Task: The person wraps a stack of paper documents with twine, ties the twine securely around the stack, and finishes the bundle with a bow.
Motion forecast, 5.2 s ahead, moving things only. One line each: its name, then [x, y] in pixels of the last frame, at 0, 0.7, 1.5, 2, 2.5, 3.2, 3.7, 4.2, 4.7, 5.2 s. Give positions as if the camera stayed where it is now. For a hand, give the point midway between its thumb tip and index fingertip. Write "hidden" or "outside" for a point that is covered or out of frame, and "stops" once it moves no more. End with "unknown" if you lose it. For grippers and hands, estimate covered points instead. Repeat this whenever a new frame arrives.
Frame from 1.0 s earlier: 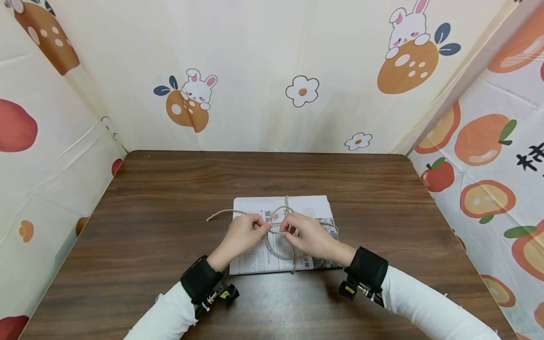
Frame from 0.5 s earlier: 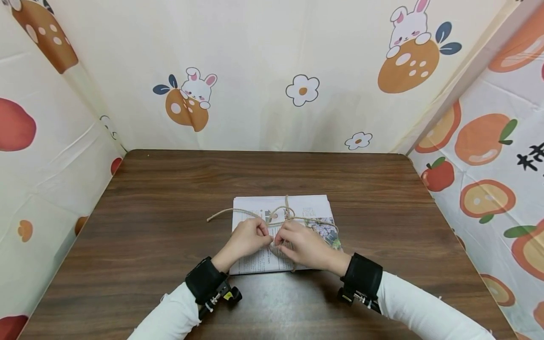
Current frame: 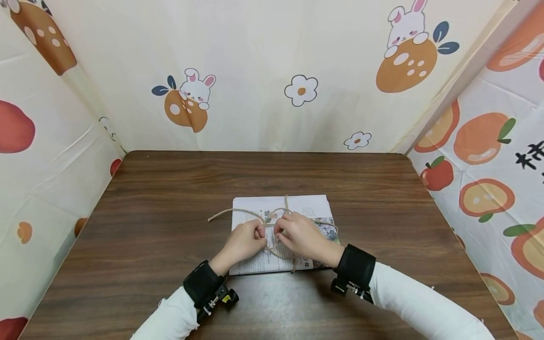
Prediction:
left hand: [262, 241] [262, 242] [257, 231] [257, 213] [255, 218] [247, 221] [243, 224] [235, 228] [233, 229] [231, 230]
right hand: [277, 237] [269, 242] [270, 242] [270, 237] [271, 231] [280, 218] [287, 213] [300, 208] [302, 211] [306, 211]

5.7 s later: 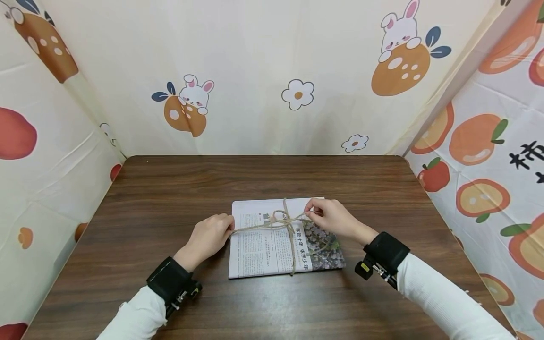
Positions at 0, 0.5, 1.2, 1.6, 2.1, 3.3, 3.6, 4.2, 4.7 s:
left hand: [229, 233] [241, 228] [263, 226] [251, 224] [242, 225] [259, 221] [271, 222] [278, 224] [275, 224]
right hand: [307, 215] [305, 214] [306, 210] [317, 204] [327, 201] [311, 213] [302, 220] [300, 221] [305, 214]

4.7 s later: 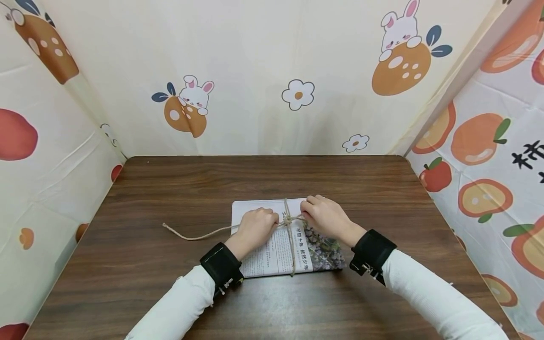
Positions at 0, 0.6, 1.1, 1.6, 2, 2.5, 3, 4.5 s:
right hand: [305, 215] [311, 218] [311, 217] [309, 230] [308, 234] [309, 228] [309, 222] [284, 219]

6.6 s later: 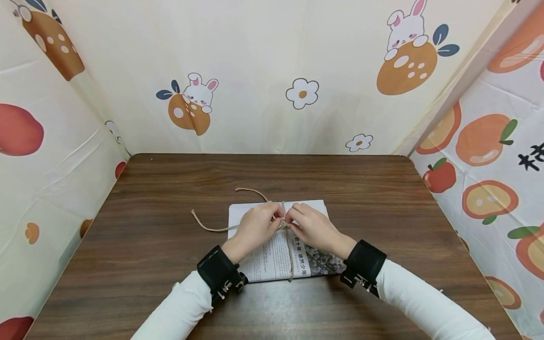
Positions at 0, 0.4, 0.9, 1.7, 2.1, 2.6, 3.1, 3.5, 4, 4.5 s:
left hand: [281, 220] [281, 216] [272, 218] [258, 215] [250, 219] [245, 235] [267, 248] [276, 247] [271, 225] [280, 215]
right hand: [289, 225] [289, 225] [292, 221] [289, 216] [289, 216] [290, 214] [289, 213] [288, 214] stops

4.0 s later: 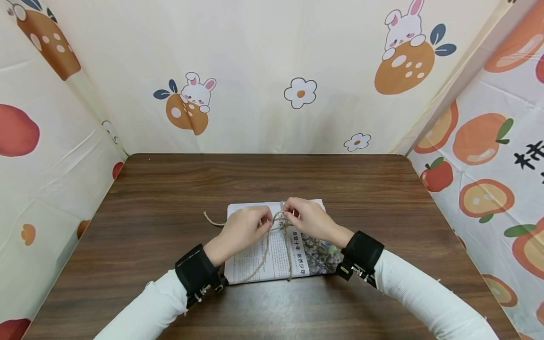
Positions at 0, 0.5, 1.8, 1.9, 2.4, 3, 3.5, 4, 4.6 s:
left hand: [269, 224] [278, 215] [269, 213] [268, 213] [269, 214] [267, 218] [265, 223] [264, 229] [270, 239]
right hand: [285, 215] [284, 216] [265, 258] [262, 262] [261, 272] [269, 267] [295, 250] [307, 232] [305, 237]

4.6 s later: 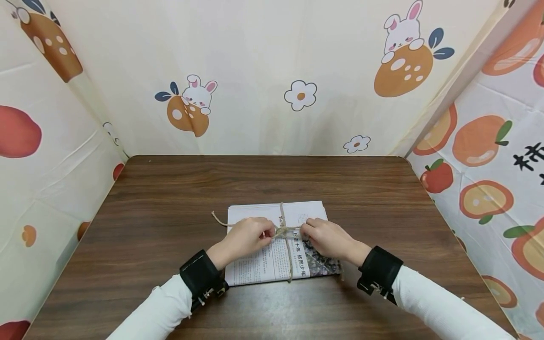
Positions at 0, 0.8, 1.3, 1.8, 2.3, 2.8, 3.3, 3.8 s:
left hand: [271, 240] [272, 241] [268, 242] [267, 239] [266, 219] [282, 220] [286, 222] [287, 225]
right hand: [305, 238] [296, 244] [295, 230] [292, 229] [292, 227] stops

